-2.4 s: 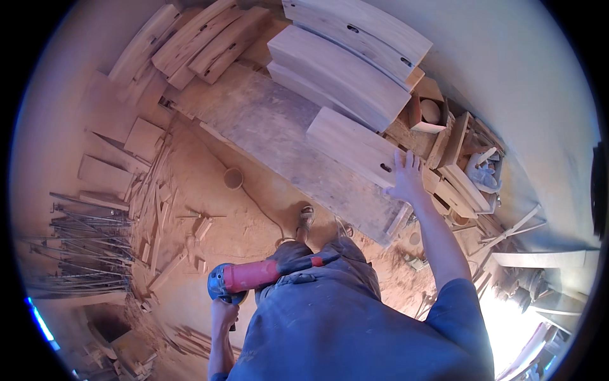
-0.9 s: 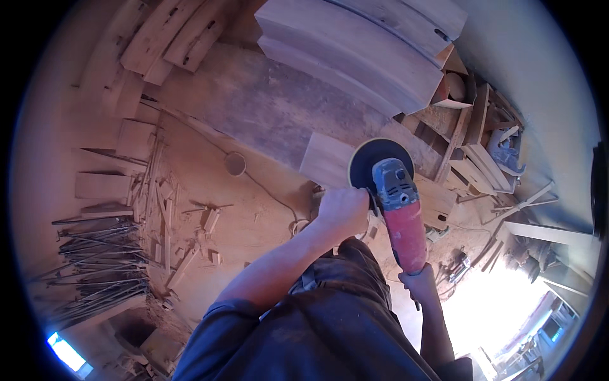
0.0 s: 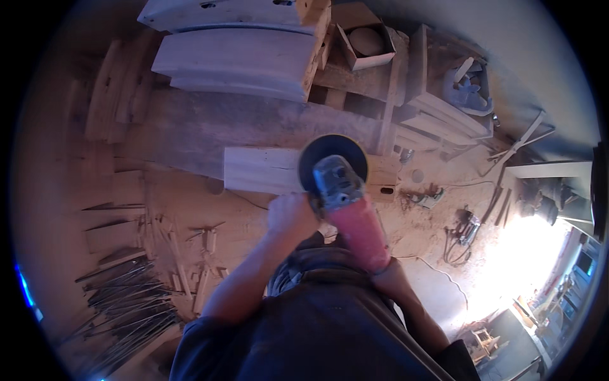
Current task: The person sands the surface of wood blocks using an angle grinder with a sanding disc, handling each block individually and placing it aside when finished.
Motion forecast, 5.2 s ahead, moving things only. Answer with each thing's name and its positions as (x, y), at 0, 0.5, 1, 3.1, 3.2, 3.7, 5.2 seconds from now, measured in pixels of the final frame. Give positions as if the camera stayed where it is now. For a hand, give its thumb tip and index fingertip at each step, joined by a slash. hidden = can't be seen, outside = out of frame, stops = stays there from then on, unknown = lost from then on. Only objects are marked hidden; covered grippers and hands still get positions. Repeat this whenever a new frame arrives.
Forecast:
red angle grinder with sanding disc: (346, 202) (392, 206) (284, 179) (404, 222) (368, 221) (409, 232) (361, 221)
left hand: (318, 211)/(308, 205) (355, 213)/(353, 210) (251, 193)/(247, 190) (372, 222)/(367, 216) (342, 229)/(337, 220) (377, 235)/(372, 229) (336, 235)/(324, 228)
right hand: (366, 270)/(373, 264) (396, 282)/(399, 284) (319, 256)/(325, 249) (391, 293)/(393, 291) (381, 289)/(383, 281) (399, 301)/(401, 302) (375, 291)/(382, 290)

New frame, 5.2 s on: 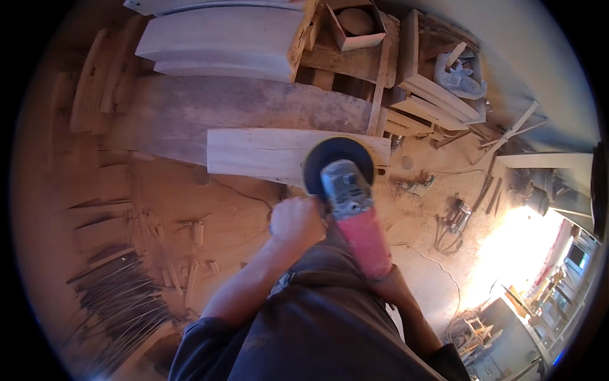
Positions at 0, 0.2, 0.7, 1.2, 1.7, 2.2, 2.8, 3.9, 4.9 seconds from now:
red angle grinder with sanding disc: (351, 205) (402, 211) (344, 168) (190, 177) (207, 259) (231, 256) (216, 259) (160, 246) (198, 252)
pale wood block with two slots: (295, 155) (295, 155) (295, 155) (295, 155) (297, 153) (213, 49) (198, 8) (216, 9) (216, 9)
knotty wood block with two slots: (122, 65) (122, 65) (122, 65) (122, 65) (122, 65) (122, 65) (122, 65) (122, 69) (175, 137)
left hand: (325, 219)/(312, 212) (369, 215)/(363, 211) (304, 180)/(301, 176) (171, 200)/(171, 198) (203, 286)/(205, 289) (236, 286)/(240, 289) (225, 292)/(228, 293) (157, 254)/(167, 263) (200, 276)/(202, 279)
right hand: (367, 279)/(375, 277) (391, 285)/(395, 287) (364, 255)/(369, 256) (245, 231)/(256, 210) (305, 174)/(281, 130) (218, 64)/(193, 7) (220, 35)/(187, 19) (137, 61)/(142, 59) (202, 147)/(188, 114)

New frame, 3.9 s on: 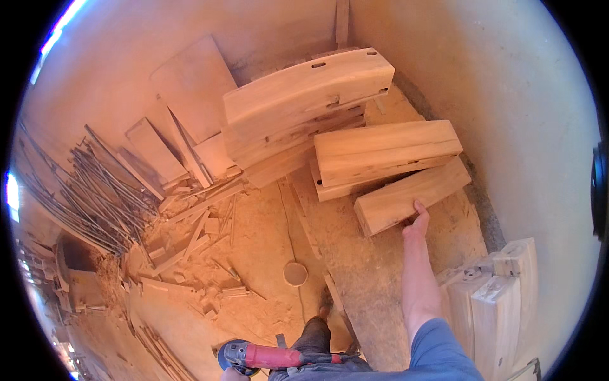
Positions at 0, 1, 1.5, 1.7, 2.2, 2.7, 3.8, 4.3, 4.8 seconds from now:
red angle grinder with sanding disc: (261, 356) outside outside outside outside outside outside outside outside
knotty wood block with two slots: (412, 197) (399, 357) outside stops
left hand: (258, 367)/(251, 369) outside outside outside outside outside outside outside outside
right hand: (417, 201)/(416, 197) (386, 357)/(409, 338) outside outside outside outside outside outside outside

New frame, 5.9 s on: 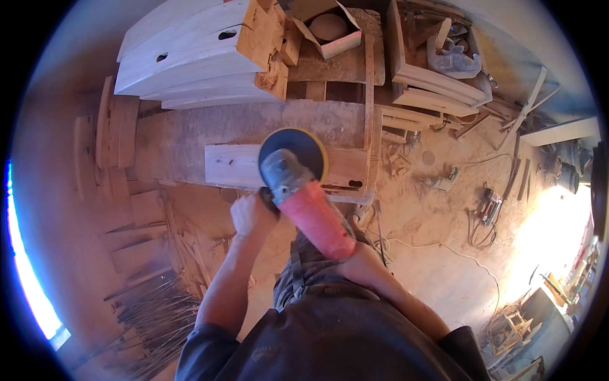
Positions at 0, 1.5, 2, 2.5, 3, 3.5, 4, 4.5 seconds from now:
red angle grinder with sanding disc: (303, 193) (311, 187) (287, 177) (266, 190) (274, 207) (377, 236) (330, 216) (375, 192)
left hand: (282, 204)/(272, 200) (274, 196)/(271, 195) (250, 187)/(248, 185) (233, 206)/(233, 203) (244, 218)/(238, 215) (334, 232)/(332, 231) (300, 223)/(293, 218) (332, 186)/(331, 184)
right hand: (344, 263)/(347, 257) (327, 271)/(332, 268) (313, 262)/(317, 258) (299, 266)/(306, 263) (299, 278)/(308, 264) (364, 305)/(369, 299) (346, 288)/(357, 277) (365, 275)/(368, 276)

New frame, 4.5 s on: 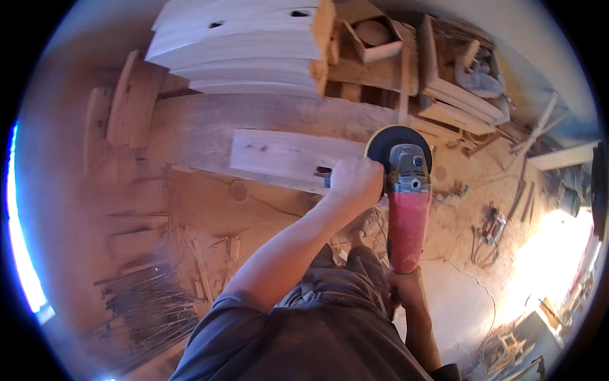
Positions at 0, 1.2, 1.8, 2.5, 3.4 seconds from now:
red angle grinder with sanding disc: (407, 193) (231, 208) (257, 296) (262, 296) (248, 212)
knotty wood block with two slots: (314, 160) (314, 160) (310, 151) (310, 116) (313, 162)
left hand: (368, 183)/(366, 181) (213, 232)/(212, 233) (264, 318)/(264, 324) (267, 323)/(272, 327) (233, 245)/(231, 242)
right hand: (388, 278)/(391, 279) (282, 254)/(297, 242) (351, 173)/(335, 131) (356, 146)/(331, 106) (315, 256)/(315, 236)

